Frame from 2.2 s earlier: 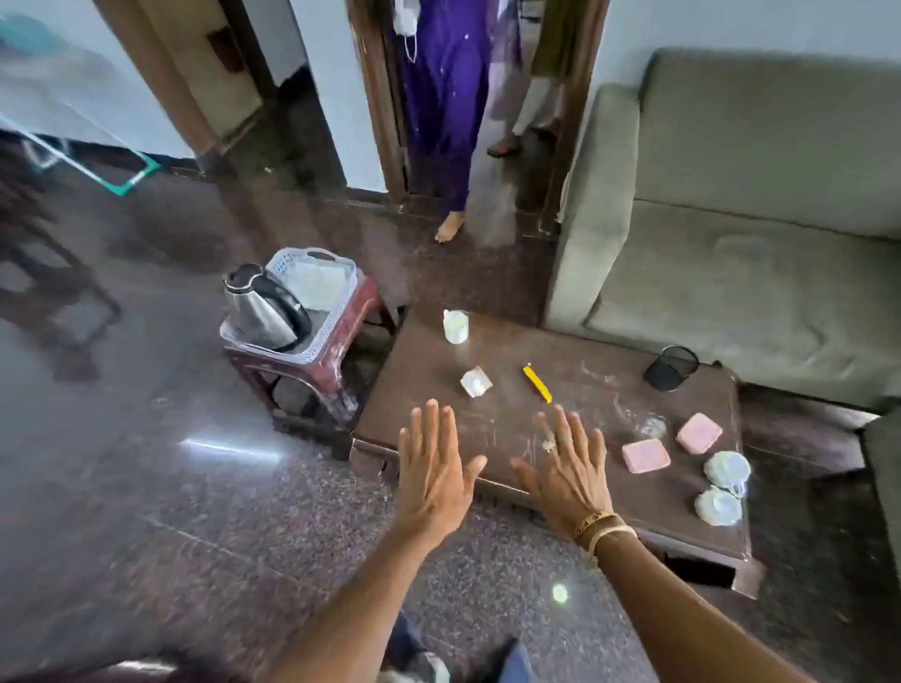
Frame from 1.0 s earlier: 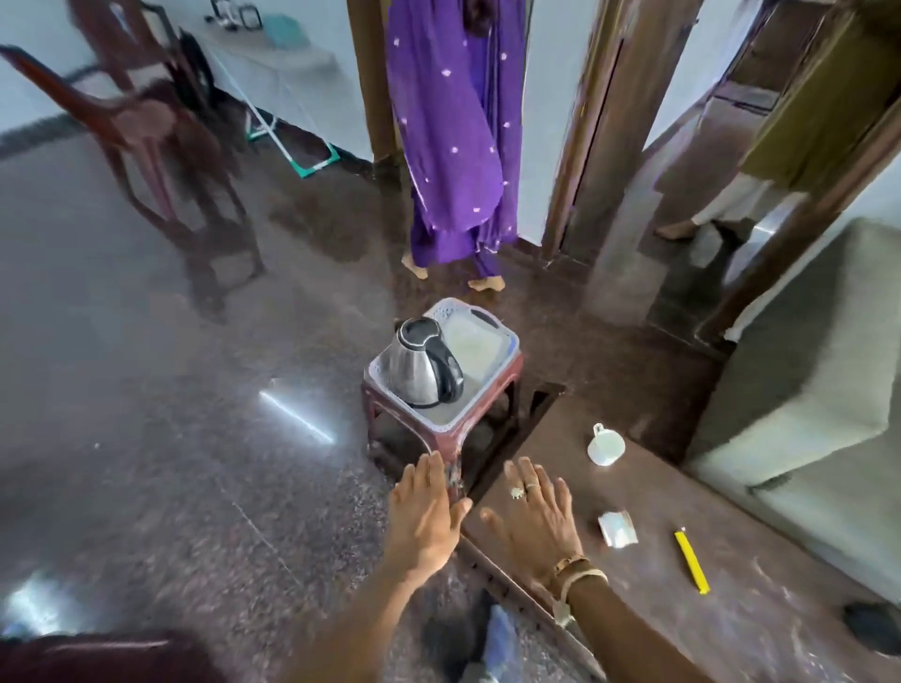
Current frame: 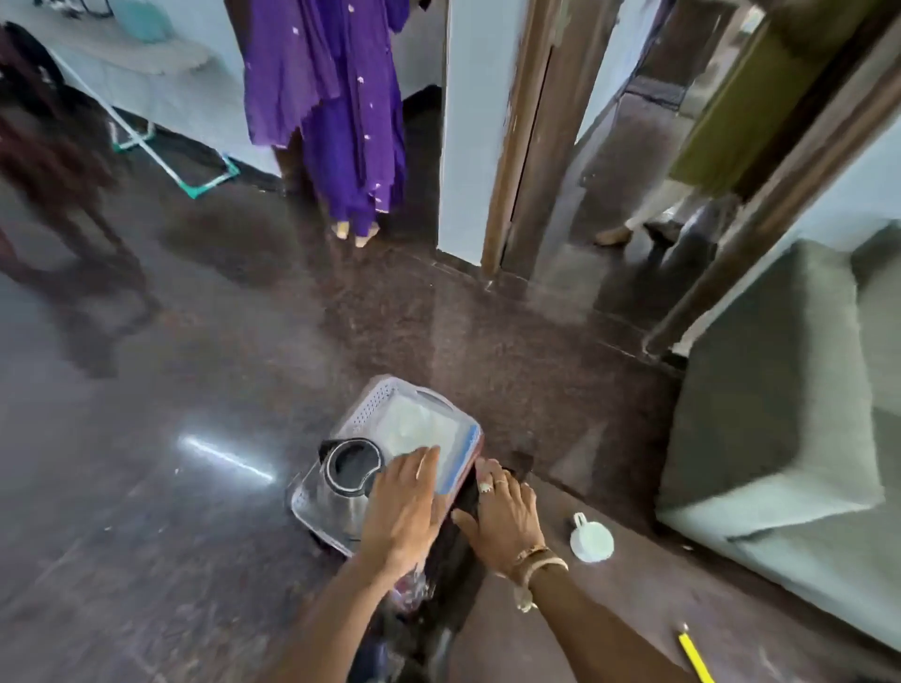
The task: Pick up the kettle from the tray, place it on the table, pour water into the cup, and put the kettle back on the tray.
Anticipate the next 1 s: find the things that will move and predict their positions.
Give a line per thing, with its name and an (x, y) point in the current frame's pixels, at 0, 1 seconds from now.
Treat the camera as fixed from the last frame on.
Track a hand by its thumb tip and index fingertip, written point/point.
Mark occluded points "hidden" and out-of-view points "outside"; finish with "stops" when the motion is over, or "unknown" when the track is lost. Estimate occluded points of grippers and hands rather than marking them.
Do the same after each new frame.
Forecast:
left hand: (444, 507)/(435, 459) (399, 437)/(410, 396)
right hand: (454, 505)/(481, 457) (405, 436)/(425, 392)

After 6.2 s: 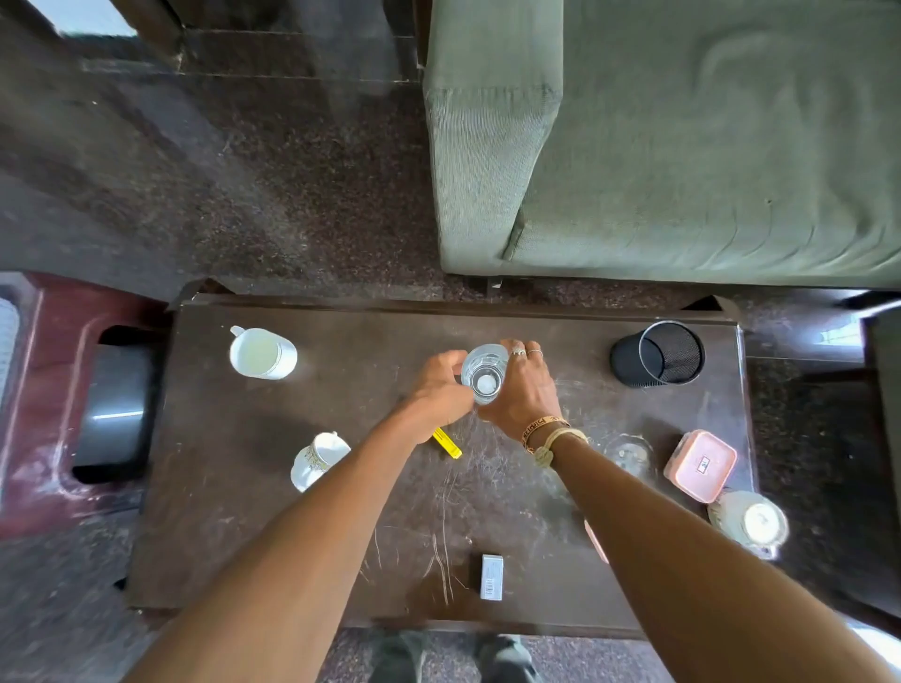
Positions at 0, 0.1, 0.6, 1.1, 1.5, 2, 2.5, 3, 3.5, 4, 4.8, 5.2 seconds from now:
left hand: (478, 403)/(476, 357) (475, 402)/(473, 358) (447, 412)/(437, 363) outside outside outside outside outside outside outside outside unknown
right hand: (477, 407)/(504, 345) (477, 409)/(504, 347) (496, 434)/(538, 318) (118, 473)/(285, 210) outside unknown

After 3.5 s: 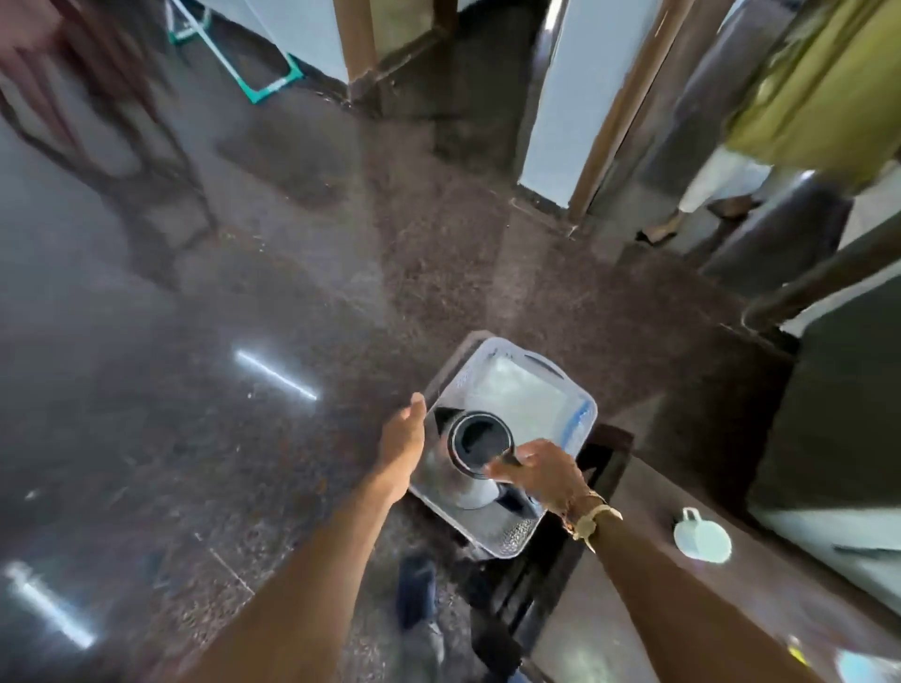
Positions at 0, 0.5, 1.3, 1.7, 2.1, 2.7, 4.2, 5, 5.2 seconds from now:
steel electric kettle with black handle: (473, 456) (479, 461) (515, 473) (705, 567) outside outside outside outside outside
left hand: (419, 389)/(429, 412) (440, 390)/(462, 407) (495, 385)/(523, 420) (737, 430)/(724, 483) unknown
right hand: (484, 464)/(514, 476) (486, 477)/(530, 485) (578, 508)/(586, 548) outside unknown

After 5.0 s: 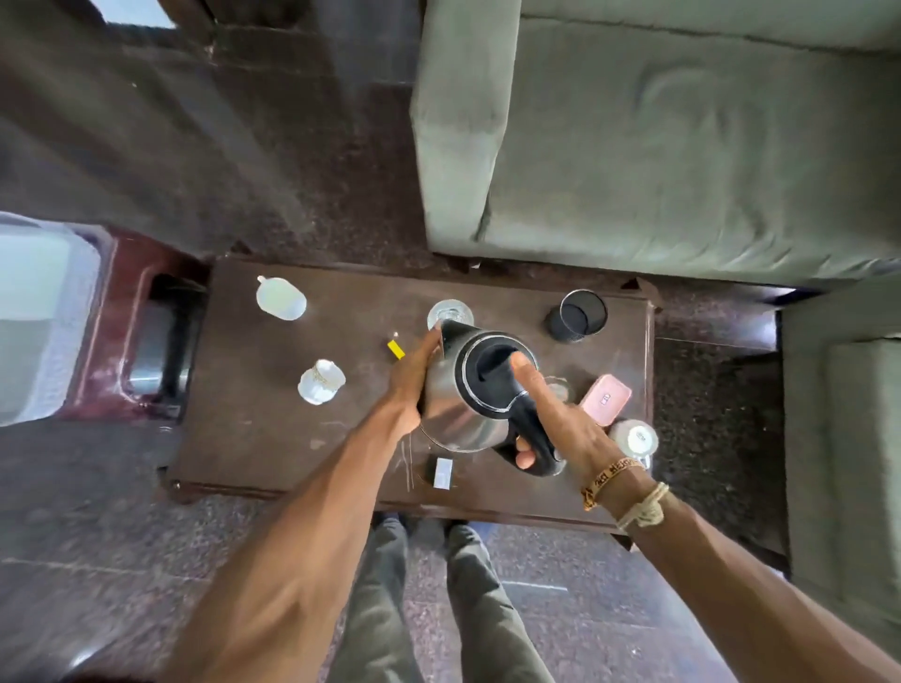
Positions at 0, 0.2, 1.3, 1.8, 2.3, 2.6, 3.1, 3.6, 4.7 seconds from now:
steel electric kettle with black handle: (479, 393) (478, 394) (458, 381) (484, 394) (485, 382) (485, 378) (491, 380) (491, 379) (503, 402)
left hand: (452, 329)/(464, 350) (452, 332)/(461, 347) (440, 333)/(449, 346) (457, 343)/(473, 364) (462, 342)/(486, 370) (467, 343)/(490, 370) (467, 336)/(496, 379) (463, 338)/(493, 385) (473, 362)/(504, 411)
right hand: (518, 364)/(512, 440) (501, 364)/(503, 437) (485, 366)/(471, 403) unknown

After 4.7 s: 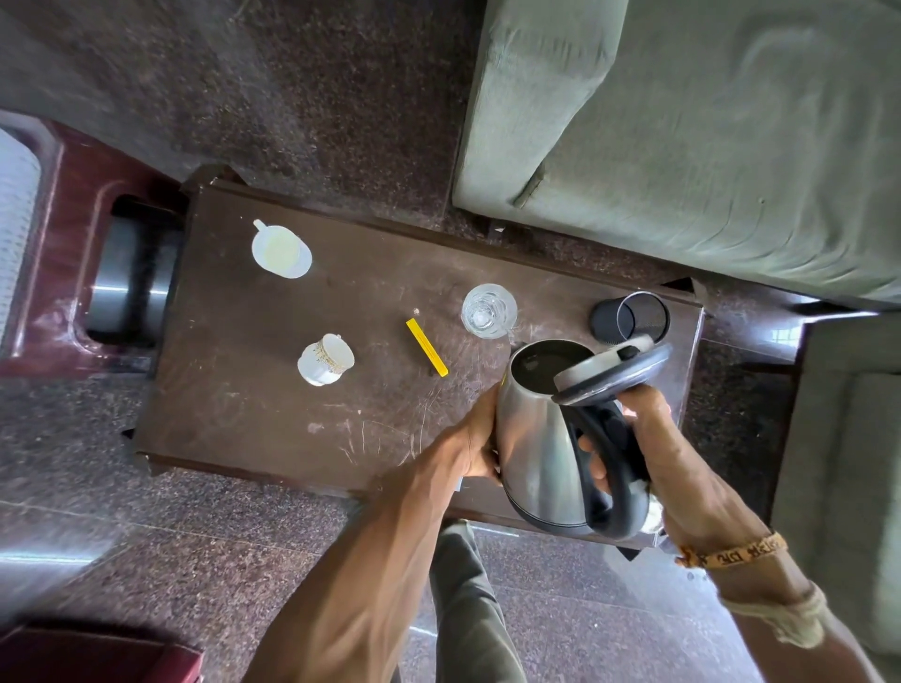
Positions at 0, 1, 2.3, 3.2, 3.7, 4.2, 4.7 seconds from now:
steel electric kettle with black handle: (563, 437) (579, 454) (587, 457) (581, 452) (559, 424) (546, 406) (553, 395)
left hand: (520, 373)/(543, 427) (528, 389)/(551, 444) (538, 398)/(558, 453) (530, 395)/(550, 451) (508, 361)/(527, 420) (504, 346)/(517, 398) (511, 334)/(526, 380)
right hand: (604, 386)/(574, 443) (636, 395)/(601, 464) (645, 380)/(607, 458) (637, 375)/(598, 448) (637, 377)/(586, 435) (629, 358)/(575, 412) (637, 374)/(578, 419)

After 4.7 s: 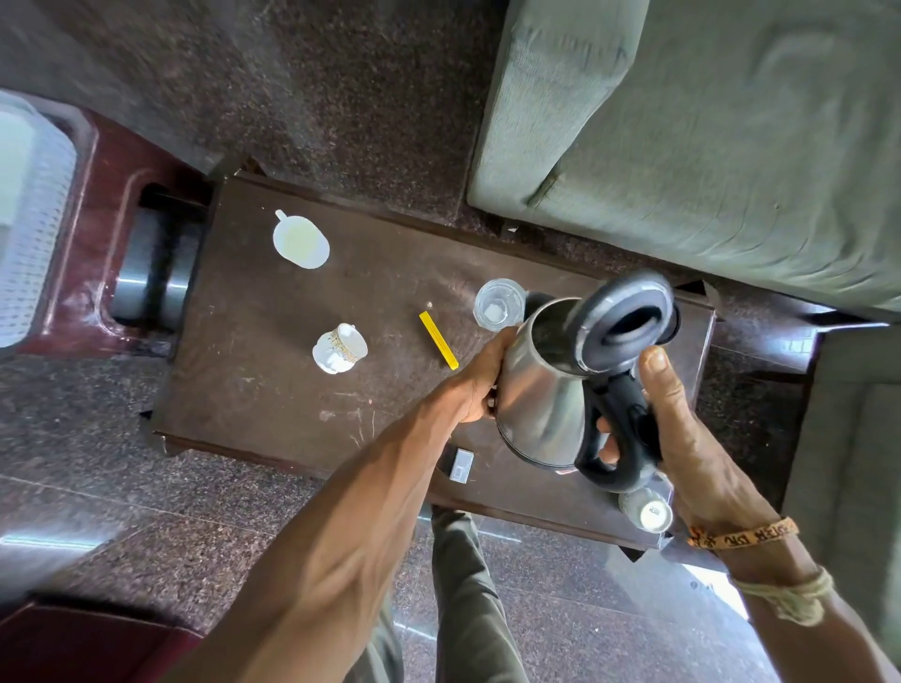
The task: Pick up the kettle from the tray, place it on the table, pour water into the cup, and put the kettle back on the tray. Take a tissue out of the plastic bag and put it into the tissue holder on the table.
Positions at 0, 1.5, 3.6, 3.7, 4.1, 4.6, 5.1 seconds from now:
steel electric kettle with black handle: (563, 384) outside outside outside outside outside outside
left hand: (523, 325)/(536, 372) outside/(193, 336) outside outside outside outside outside

